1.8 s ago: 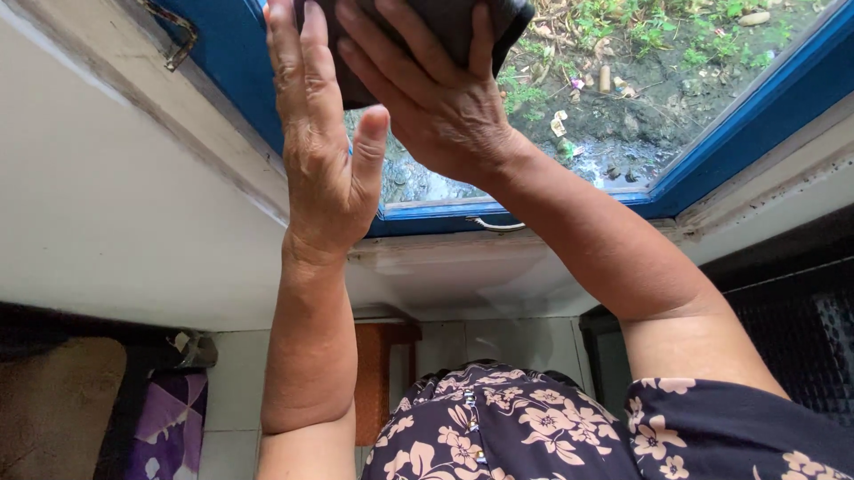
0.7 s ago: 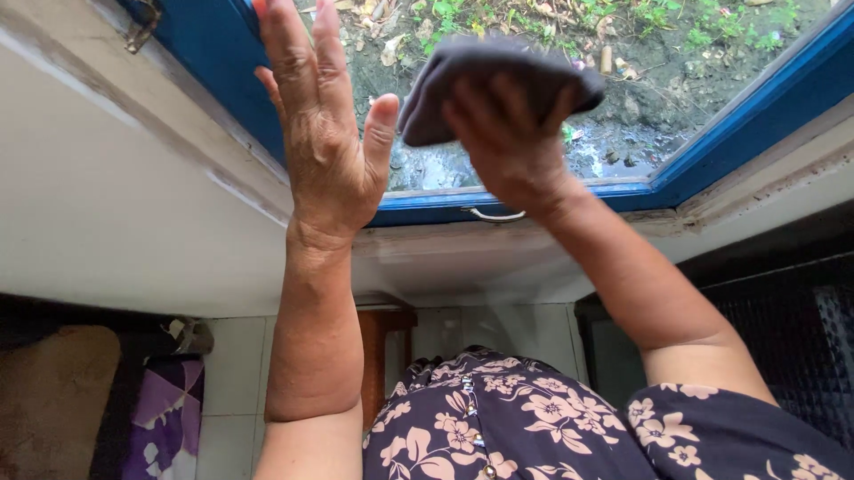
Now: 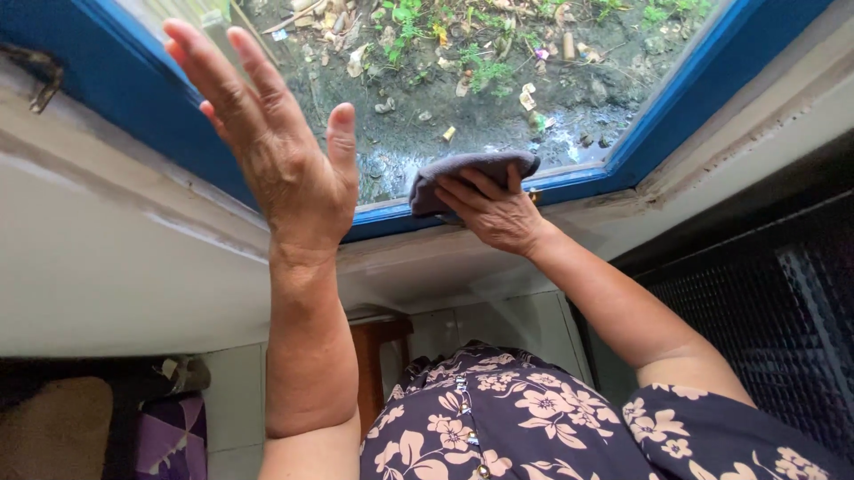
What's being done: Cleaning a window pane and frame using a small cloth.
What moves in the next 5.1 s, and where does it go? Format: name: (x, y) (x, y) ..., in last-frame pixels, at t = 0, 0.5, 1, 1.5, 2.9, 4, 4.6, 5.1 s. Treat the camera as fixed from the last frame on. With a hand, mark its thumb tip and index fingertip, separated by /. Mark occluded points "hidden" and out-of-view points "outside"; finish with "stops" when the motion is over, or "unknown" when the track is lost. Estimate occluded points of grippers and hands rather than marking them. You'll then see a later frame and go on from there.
folded dark gray cloth: (471, 179) (581, 13) (551, 135) (494, 105) outside (389, 149) (341, 10) (388, 126)
left hand: (342, 121)/(244, 51) (327, 136)/(238, 70) (316, 139)/(222, 77) (385, 141)/(355, 91) (300, 15)/outside (382, 192)/(353, 161) (329, 100)/(292, 39) (377, 185)/(356, 147)
right hand: (468, 210)/(442, 190) (538, 76)/(552, 7) (517, 172)/(523, 140) (470, 155)/(455, 121) (397, 62)/outside (413, 191)/(388, 166) (387, 94)/(349, 48) (418, 180)/(387, 149)

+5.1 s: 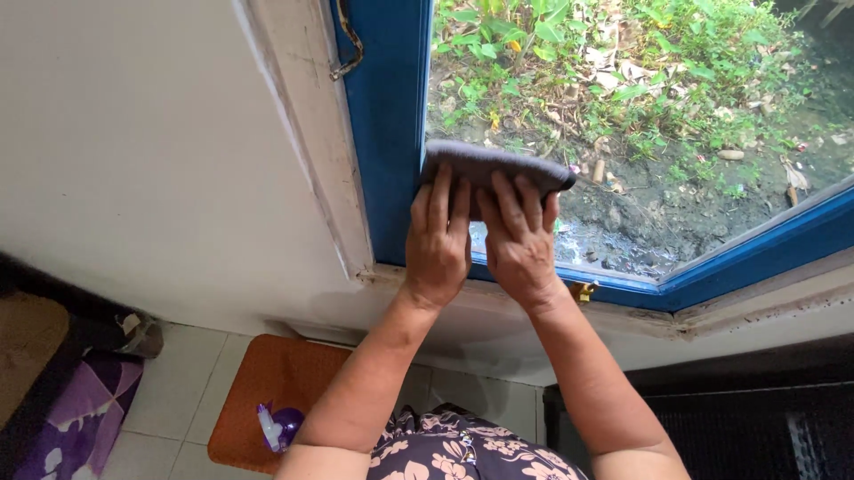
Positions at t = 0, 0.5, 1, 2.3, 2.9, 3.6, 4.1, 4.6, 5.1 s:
folded dark gray cloth: (494, 173) (510, 122) (514, 103) (569, 180) (746, 71) (644, 196) (787, 108) (578, 235) (605, 101)
left hand: (463, 217)/(464, 179) (475, 180)/(474, 132) (475, 160)/(478, 109) (534, 220)/(552, 184) (659, 138)/(711, 86) (595, 236)/(633, 203) (696, 164)/(760, 117) (542, 264)/(569, 234) (553, 157)/(576, 110)
right hand: (494, 226)/(482, 191) (508, 186)/(496, 147) (511, 173)/(497, 128) (551, 229)/(553, 196) (684, 144)/(700, 98) (616, 233)/(629, 209) (707, 171)/(765, 127) (561, 266)/(567, 243) (570, 171)/(584, 123)

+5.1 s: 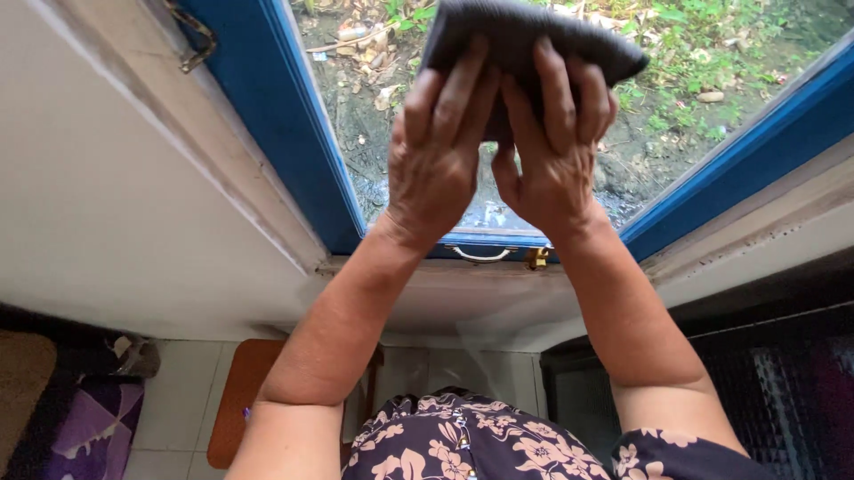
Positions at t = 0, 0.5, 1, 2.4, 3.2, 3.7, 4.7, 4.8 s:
folded dark gray cloth: (523, 59) (428, 122) (430, 206) (516, 209) (635, 138) (582, 203) (471, 170) (456, 181)
left hand: (484, 122)/(493, 71) (400, 171)/(404, 133) (410, 242)/(413, 211) (481, 245)/(499, 215) (577, 194)/(614, 155) (544, 245)/(570, 216) (439, 215)/(454, 179) (427, 224)/(440, 188)
right hand: (507, 135)/(509, 84) (439, 177)/(421, 135) (437, 236)/(423, 212) (515, 229)/(515, 208) (624, 167)/(639, 137) (578, 223)/(590, 203) (481, 200)/(479, 176) (468, 208)/(463, 186)

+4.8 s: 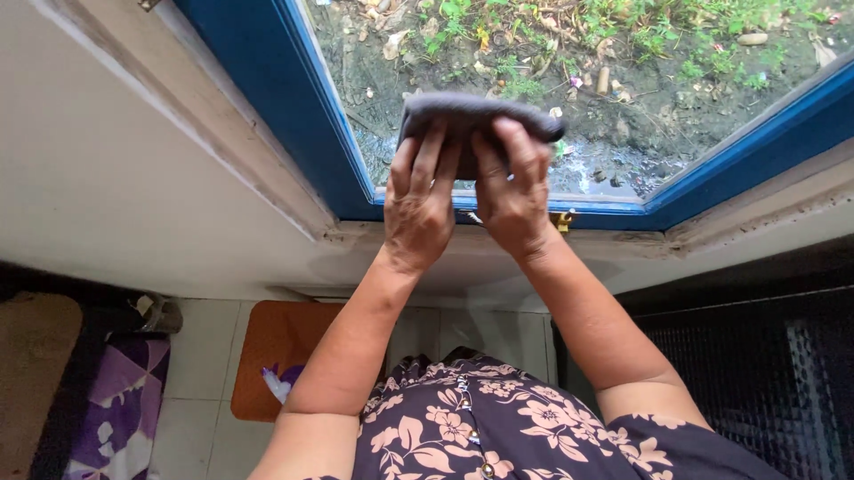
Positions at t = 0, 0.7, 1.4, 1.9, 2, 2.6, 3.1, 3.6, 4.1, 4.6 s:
folded dark gray cloth: (475, 128) (455, 124) outside (452, 56) (456, 22) (456, 24) outside outside (482, 48) outside
left hand: (442, 177)/(457, 136) (429, 177)/(435, 134) (423, 62)/(434, 0) (423, 125)/(429, 68) (421, 100)/(428, 37) (427, 101)/(433, 41) (417, 76)/(431, 3) (412, 54)/outside (449, 115)/(459, 56) outside
right hand: (488, 159)/(482, 133) (469, 161)/(454, 130) (489, 45)/outside (476, 98)/(453, 58) (484, 75)/(457, 25) (484, 77)/(461, 29) (498, 51)/outside (492, 21)/outside (501, 99)/(479, 54) outside

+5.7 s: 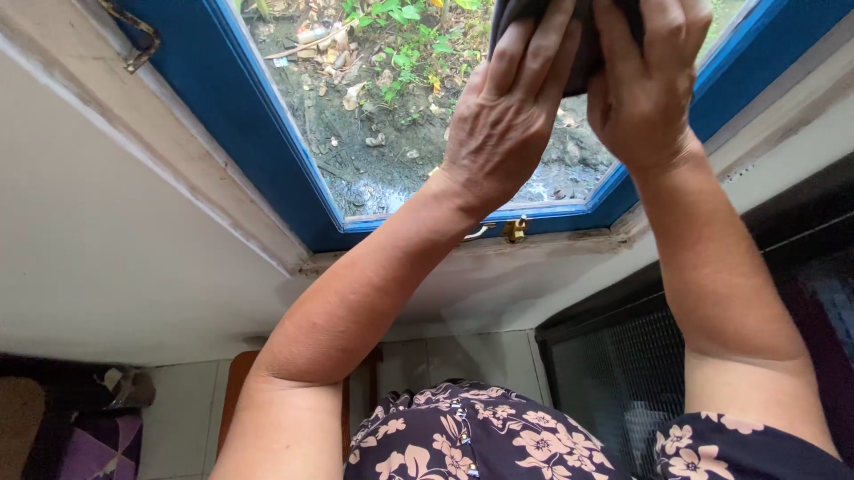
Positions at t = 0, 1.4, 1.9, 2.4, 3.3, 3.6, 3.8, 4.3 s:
folded dark gray cloth: (590, 24) (597, 93) (486, 151) (397, 50) (394, 201) (398, 213) (399, 217) (400, 203)
left hand: (532, 91)/(566, 24) (549, 155)/(567, 106) (455, 207)/(465, 165) (360, 103)/(362, 49) (383, 247)/(378, 210) (387, 258)/(382, 222) (389, 265)/(385, 227) (392, 256)/(385, 213)
right hand: (607, 55)/outside (605, 126)/(615, 84) (501, 185)/(490, 154) (431, 81)/(407, 24) (419, 229)/(398, 203) (420, 239)/(401, 215) (421, 243)/(400, 222) (424, 231)/(402, 204)

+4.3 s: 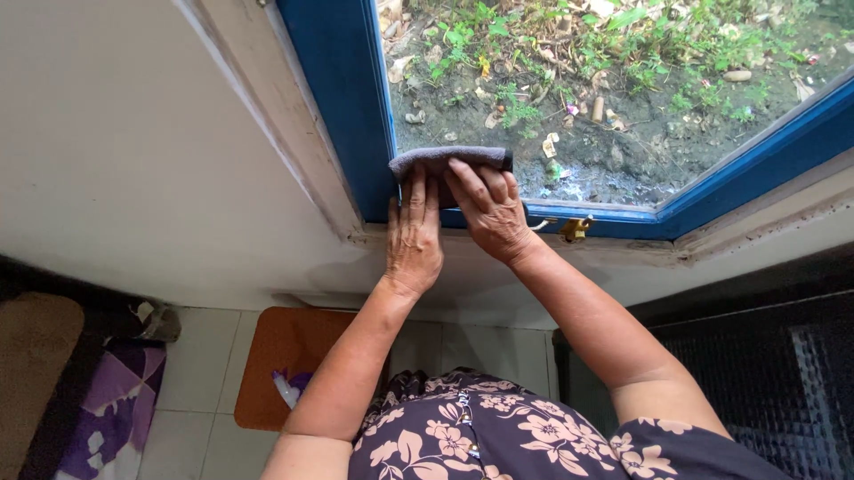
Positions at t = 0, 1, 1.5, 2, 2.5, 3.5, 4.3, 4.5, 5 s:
folded dark gray cloth: (447, 169) (521, 3) outside (785, 12) (674, 138) (586, 115) (661, 109) (662, 133) (599, 190)
left hand: (430, 223)/(430, 178) (486, 65)/outside (635, 62)/outside (755, 95)/(842, 15) (628, 198)/(662, 155) (542, 178)/(573, 130) (603, 182)/(642, 130) (610, 195)/(648, 152) (563, 236)/(589, 199)
right hand: (467, 201)/(450, 171) (538, 27)/outside (689, 22)/outside (784, 54)/outside (656, 158)/(697, 134) (586, 147)/(597, 114) (650, 138)/(673, 108) (656, 155)/(679, 132) (597, 208)/(611, 194)

